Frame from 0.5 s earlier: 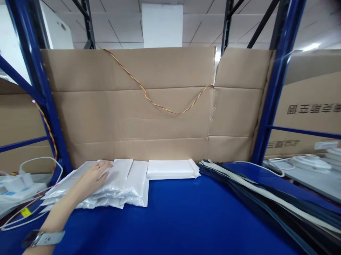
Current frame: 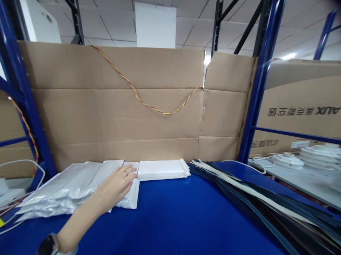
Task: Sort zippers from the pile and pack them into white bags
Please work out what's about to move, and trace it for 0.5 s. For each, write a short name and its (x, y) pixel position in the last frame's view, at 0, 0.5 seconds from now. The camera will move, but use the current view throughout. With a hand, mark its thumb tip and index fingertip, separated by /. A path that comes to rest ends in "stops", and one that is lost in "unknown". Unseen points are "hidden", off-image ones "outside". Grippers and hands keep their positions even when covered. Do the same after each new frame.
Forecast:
left hand: (130, 181)/(138, 180) (154, 195)/(159, 197)

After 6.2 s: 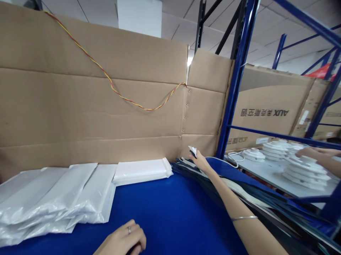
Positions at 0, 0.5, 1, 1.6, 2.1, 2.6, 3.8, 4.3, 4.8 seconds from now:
bunch of teal and pale zippers: (234, 187) (230, 187) (230, 183) (231, 184) (229, 185) (230, 184) (230, 184) (240, 187) (239, 176)
right hand: (192, 156)/(192, 156) (185, 161)/(185, 161) (186, 165)/(189, 164) (189, 160)/(189, 161) (186, 164)/(189, 165) (187, 165)/(188, 163) (187, 164)/(189, 161) (197, 152)/(200, 152) (205, 127)/(207, 128)

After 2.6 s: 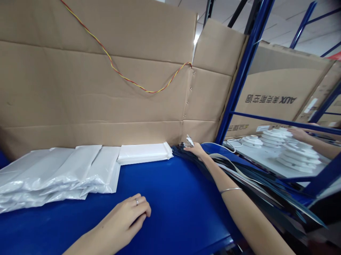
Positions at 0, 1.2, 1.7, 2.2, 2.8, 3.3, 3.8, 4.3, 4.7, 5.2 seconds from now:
bunch of teal and pale zippers: (225, 164) (225, 164) (234, 166) (234, 156) (227, 111) (182, 166) (174, 160) (170, 167) (164, 169) (168, 167)
white zipper: hidden hidden hidden hidden hidden (167, 164) (159, 158) (155, 164) (147, 168) (148, 168)
cream zipper: hidden hidden hidden hidden hidden (178, 167) (169, 160) (167, 166) (162, 170) (165, 168)
left hand: (142, 213)/(150, 221) (141, 214)/(149, 224) (141, 215)/(148, 224) (141, 214)/(148, 222) (137, 210)/(144, 217) (124, 193)/(130, 194) (111, 187)/(124, 180) (116, 188)/(123, 187) (113, 186)/(118, 182) (113, 184)/(112, 178)
right hand: (186, 147)/(187, 146) (186, 147)/(188, 144) (196, 135)/(199, 136) (206, 111)/(209, 111) (218, 44)/(225, 55) (136, 177)/(132, 169) (144, 177)/(139, 172) (137, 178)/(135, 177) (119, 185)/(120, 186) (123, 184)/(122, 186)

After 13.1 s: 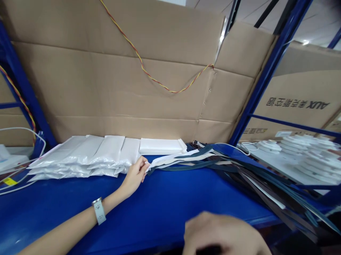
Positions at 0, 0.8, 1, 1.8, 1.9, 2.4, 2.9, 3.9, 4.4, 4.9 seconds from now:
white zipper: (172, 157) (174, 155) (174, 156) (176, 156) (176, 156) (175, 157) (149, 148) (132, 151) (138, 156) (136, 154)
left hand: (149, 164)/(148, 167) (150, 164)/(148, 166) (150, 163)/(149, 166) (152, 164)/(150, 166) (152, 164)/(150, 166) (151, 165)/(150, 168) (122, 142)/(119, 146) (86, 141)/(83, 142) (107, 139)/(103, 135) (169, 168)/(169, 174)
right hand: (196, 245)/(181, 247) (167, 155)/(162, 155) (167, 156)/(162, 156) (153, 170)/(153, 172) (152, 170)/(152, 173) (155, 169)/(155, 173) (177, 154)/(177, 155) (177, 159)/(175, 161) (175, 161)/(170, 163) (172, 168)/(173, 168)

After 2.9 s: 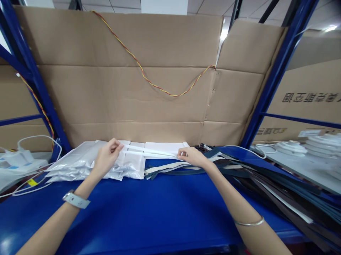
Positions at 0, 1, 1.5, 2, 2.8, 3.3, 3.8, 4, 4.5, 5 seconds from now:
white zipper: (151, 152) (133, 156) (138, 160) (137, 159) (142, 158) (163, 155) (166, 194) stops
cream zipper: (186, 164) (186, 164) (186, 164) (186, 164) (186, 164) (186, 164) (186, 164) (186, 164) (199, 164) (201, 163)
left hand: (123, 147)/(121, 151) (93, 147)/(91, 148) (109, 145)/(106, 141) (168, 172)/(169, 179) (168, 179)/(166, 184) (124, 161)/(120, 165) (111, 200)/(104, 204) (128, 181)/(124, 186) (159, 171)/(164, 171) (162, 170)/(162, 174)
right hand: (179, 158)/(179, 159) (177, 163)/(176, 166) (175, 165)/(170, 167) (170, 172)/(172, 173) (174, 178)/(171, 172) (201, 151)/(199, 144) (210, 174)/(202, 171) (189, 161)/(184, 159) (173, 168)/(171, 168) (179, 161)/(178, 161)

